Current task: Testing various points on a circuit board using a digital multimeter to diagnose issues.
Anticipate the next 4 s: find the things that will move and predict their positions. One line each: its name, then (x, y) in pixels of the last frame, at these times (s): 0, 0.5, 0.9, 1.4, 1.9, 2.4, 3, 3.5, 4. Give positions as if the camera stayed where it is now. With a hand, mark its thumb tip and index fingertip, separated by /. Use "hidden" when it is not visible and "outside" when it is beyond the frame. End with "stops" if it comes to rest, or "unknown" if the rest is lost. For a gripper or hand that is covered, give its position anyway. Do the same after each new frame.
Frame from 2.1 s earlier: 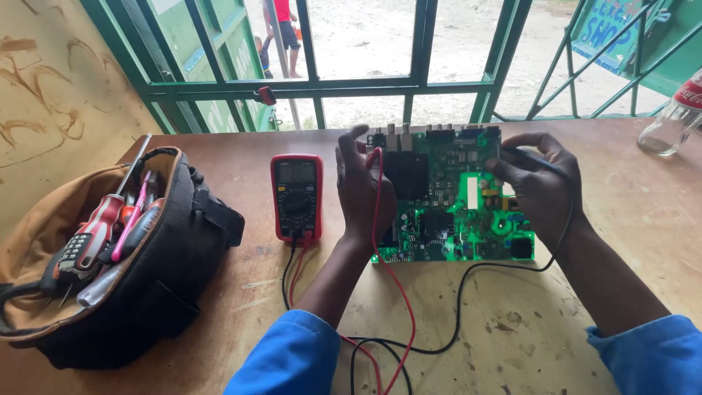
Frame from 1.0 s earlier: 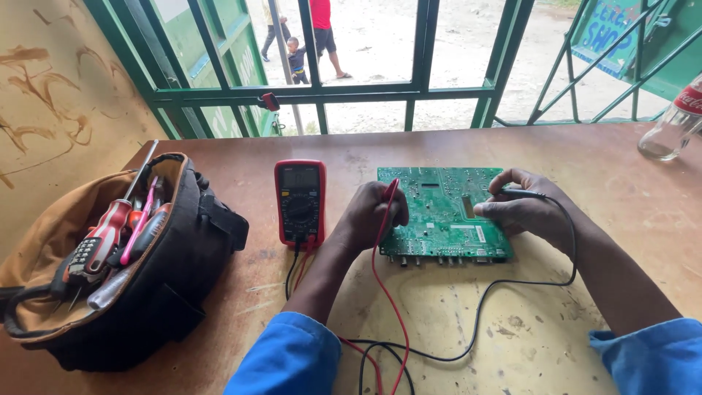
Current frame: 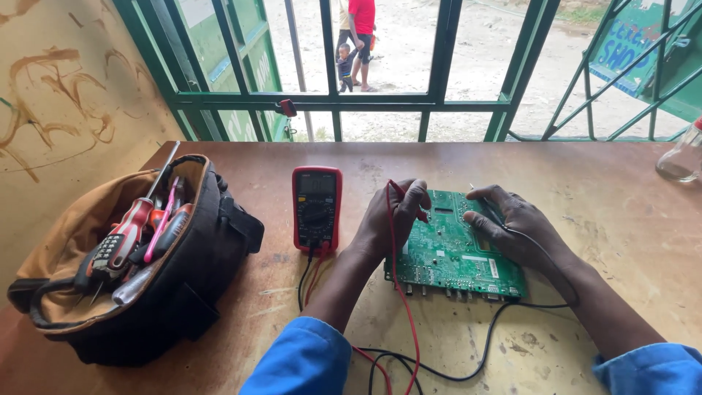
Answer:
black multimeter probe: (490, 210) (502, 206) (480, 213) (484, 215) (482, 215) (478, 216) stops
left hand: (425, 183)/(434, 207) (434, 187)/(431, 205) (438, 211)/(437, 204) (428, 206)/(427, 212) stops
right hand: (464, 213)/(466, 192) (476, 193)/(465, 191) (466, 209)/(458, 216) (465, 209)/(456, 221) (463, 206)/(455, 225) (458, 212)/(453, 225) stops

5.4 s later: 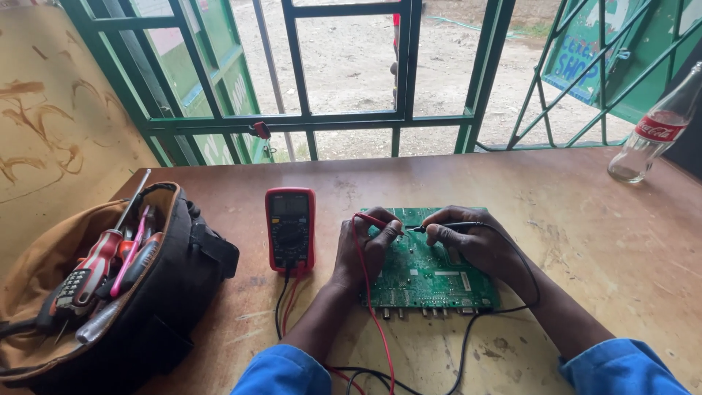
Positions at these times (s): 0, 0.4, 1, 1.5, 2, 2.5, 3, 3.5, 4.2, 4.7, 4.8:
left hand: (397, 223)/(401, 227) (398, 225)/(402, 228) (398, 225)/(404, 230) (395, 225)/(398, 228) (388, 223)/(388, 228) stops
right hand: (426, 229)/(421, 228) (425, 231)/(420, 231) (425, 228)/(421, 228) (427, 232)/(422, 230) (431, 225)/(422, 220) (431, 226)/(418, 219) (431, 224)/(418, 218) (432, 221)/(420, 214) (431, 218)/(421, 214) (431, 224)/(419, 222) (432, 222)/(419, 222)

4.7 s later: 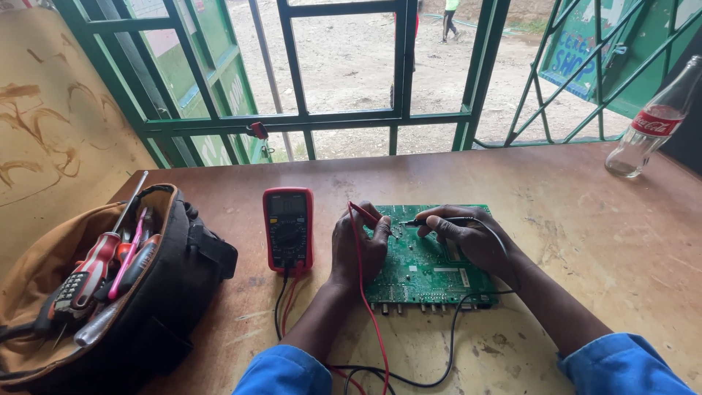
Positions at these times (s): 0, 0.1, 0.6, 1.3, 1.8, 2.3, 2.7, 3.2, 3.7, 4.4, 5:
right hand: (428, 221)/(416, 219) (429, 219)/(416, 219) (429, 222)/(417, 220) (429, 220)/(415, 218) (426, 229)/(413, 222) stops

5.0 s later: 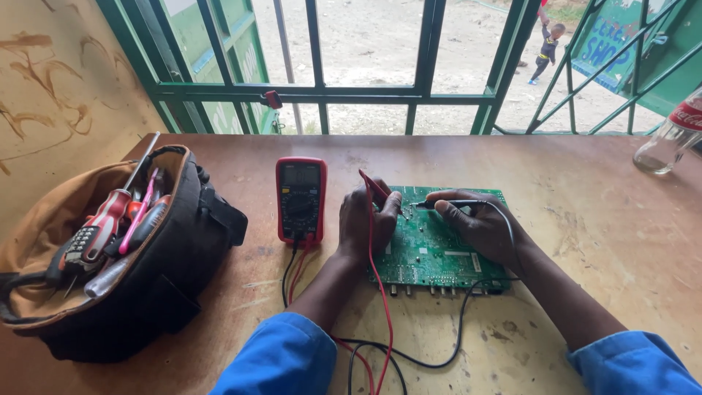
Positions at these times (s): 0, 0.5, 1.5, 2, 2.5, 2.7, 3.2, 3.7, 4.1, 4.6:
black multimeter probe: (450, 203) (450, 202) (448, 200) (457, 194) (458, 196) (457, 196) (452, 218) stops
right hand: (435, 207)/(425, 200) (436, 207)/(426, 201) (436, 205)/(426, 199) (445, 189)/(436, 205) (443, 191)/(434, 209) (439, 193)/(434, 214) (440, 224)/(435, 231) (437, 230)/(431, 237) stops

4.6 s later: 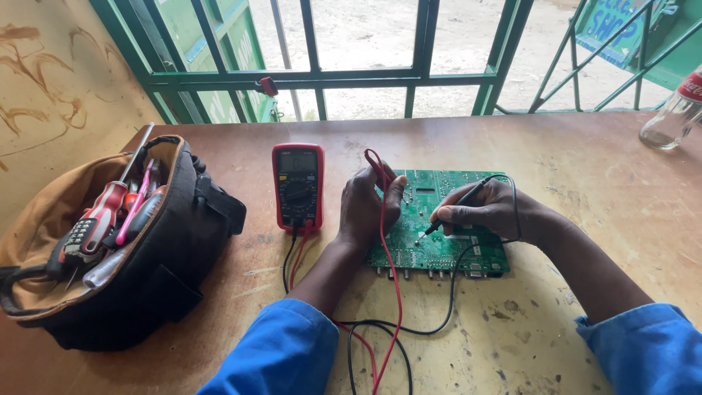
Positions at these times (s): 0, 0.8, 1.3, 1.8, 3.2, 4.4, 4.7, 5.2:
black multimeter probe: (454, 206) (455, 206) (451, 205) (455, 197) (455, 179) (502, 155) (527, 151) (528, 154)
left hand: (402, 179)/(397, 183) (404, 178)/(399, 183) (404, 178)/(399, 182) (403, 177)/(398, 182) (403, 177)/(397, 182) (392, 168)/(390, 181) (398, 172)/(394, 183) (401, 173)/(395, 184)
right hand: (438, 218)/(435, 227) (438, 218)/(434, 227) (435, 214)/(429, 224) (441, 199)/(437, 217) (445, 178)/(435, 174) (491, 149)/(481, 157) (516, 142)/(509, 161) (518, 143)/(509, 163)

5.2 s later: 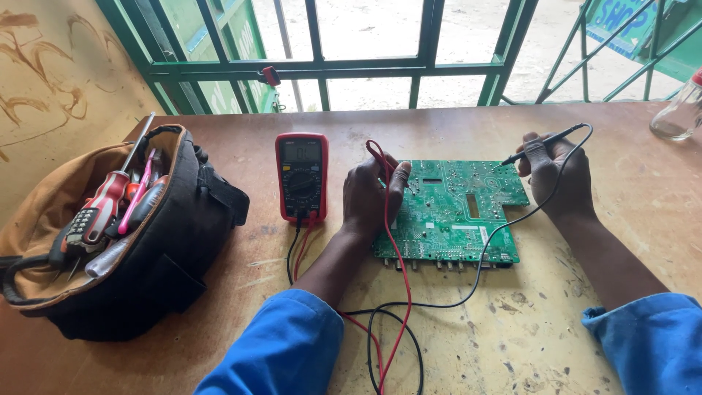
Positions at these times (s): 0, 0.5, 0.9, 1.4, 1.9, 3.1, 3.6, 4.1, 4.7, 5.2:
black multimeter probe: (537, 145) (540, 146) (541, 147) (563, 145) (561, 148) stops
right hand: (528, 134)/(518, 155) (528, 135)/(519, 156) (527, 137)/(517, 161) (560, 130)/(542, 152) (555, 137)/(540, 155) stops

